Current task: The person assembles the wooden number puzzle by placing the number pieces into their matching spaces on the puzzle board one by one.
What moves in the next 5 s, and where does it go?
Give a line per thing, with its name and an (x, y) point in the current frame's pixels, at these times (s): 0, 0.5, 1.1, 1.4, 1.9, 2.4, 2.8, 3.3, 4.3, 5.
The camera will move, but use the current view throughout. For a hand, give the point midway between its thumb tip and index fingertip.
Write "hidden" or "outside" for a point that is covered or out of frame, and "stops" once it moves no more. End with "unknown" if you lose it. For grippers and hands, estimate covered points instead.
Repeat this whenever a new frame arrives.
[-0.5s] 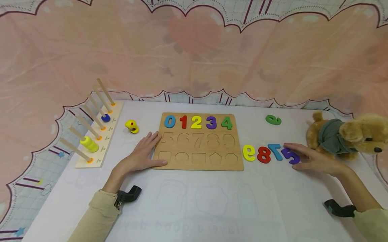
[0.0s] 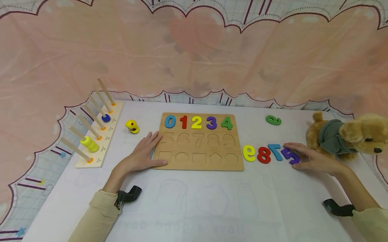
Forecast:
purple wooden number 5: (291, 156) (291, 156) (290, 150) (282, 145) (263, 144) (243, 145) (229, 144) (206, 140) (170, 137) (166, 138)
right hand: (283, 155) (283, 155) (283, 150) (274, 145) (254, 144) (233, 145) (219, 144) (196, 141) (161, 138) (159, 140)

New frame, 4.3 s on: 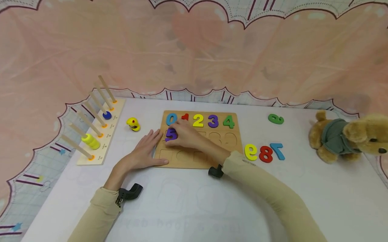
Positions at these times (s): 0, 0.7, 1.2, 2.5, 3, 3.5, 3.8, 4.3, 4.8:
right hand: (163, 136) (160, 138) (159, 138) (265, 151) (266, 152) (265, 138) (268, 126) (269, 119) (268, 116)

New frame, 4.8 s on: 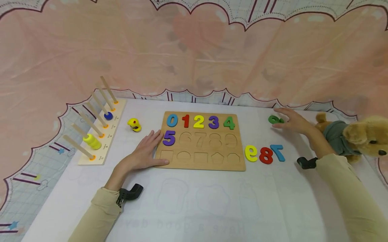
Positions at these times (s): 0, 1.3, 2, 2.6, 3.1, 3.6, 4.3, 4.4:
green wooden number 6: (276, 120) (275, 119) (276, 119) (276, 119) (276, 118) (277, 119) (258, 119) (254, 120)
right hand: (268, 118) (263, 120) (264, 119) (265, 119) (266, 120) (266, 120) (247, 120) (242, 121)

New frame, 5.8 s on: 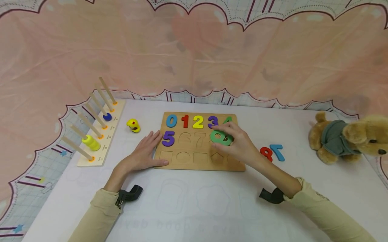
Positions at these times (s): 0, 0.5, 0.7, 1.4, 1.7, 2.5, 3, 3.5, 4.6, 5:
green wooden number 6: (221, 138) (221, 139) (219, 141) (217, 142) (215, 140) (201, 134) (191, 135) (190, 135) (193, 130) (194, 128)
right hand: (208, 137) (207, 139) (206, 140) (204, 141) (203, 139) (191, 135) (181, 135) (180, 136) (182, 133) (185, 127)

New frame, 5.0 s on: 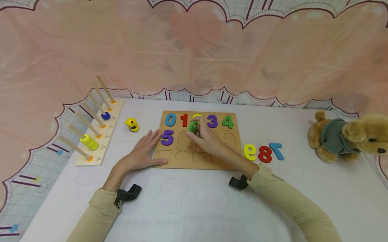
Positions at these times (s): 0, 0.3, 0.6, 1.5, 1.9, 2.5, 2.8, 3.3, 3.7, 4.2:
green wooden number 6: (193, 127) (194, 125) (193, 127) (188, 133) (185, 135) (183, 136) stops
right hand: (184, 126) (183, 123) (184, 125) (180, 133) (178, 135) (177, 140) (177, 140) (177, 143) (177, 143) (190, 120)

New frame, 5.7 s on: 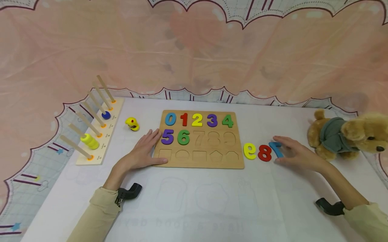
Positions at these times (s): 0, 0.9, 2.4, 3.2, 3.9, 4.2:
blue wooden number 7: (276, 149) (275, 148) (202, 130) stops
right hand: (269, 150) (270, 152) (196, 133) (195, 132) (191, 135) (192, 134)

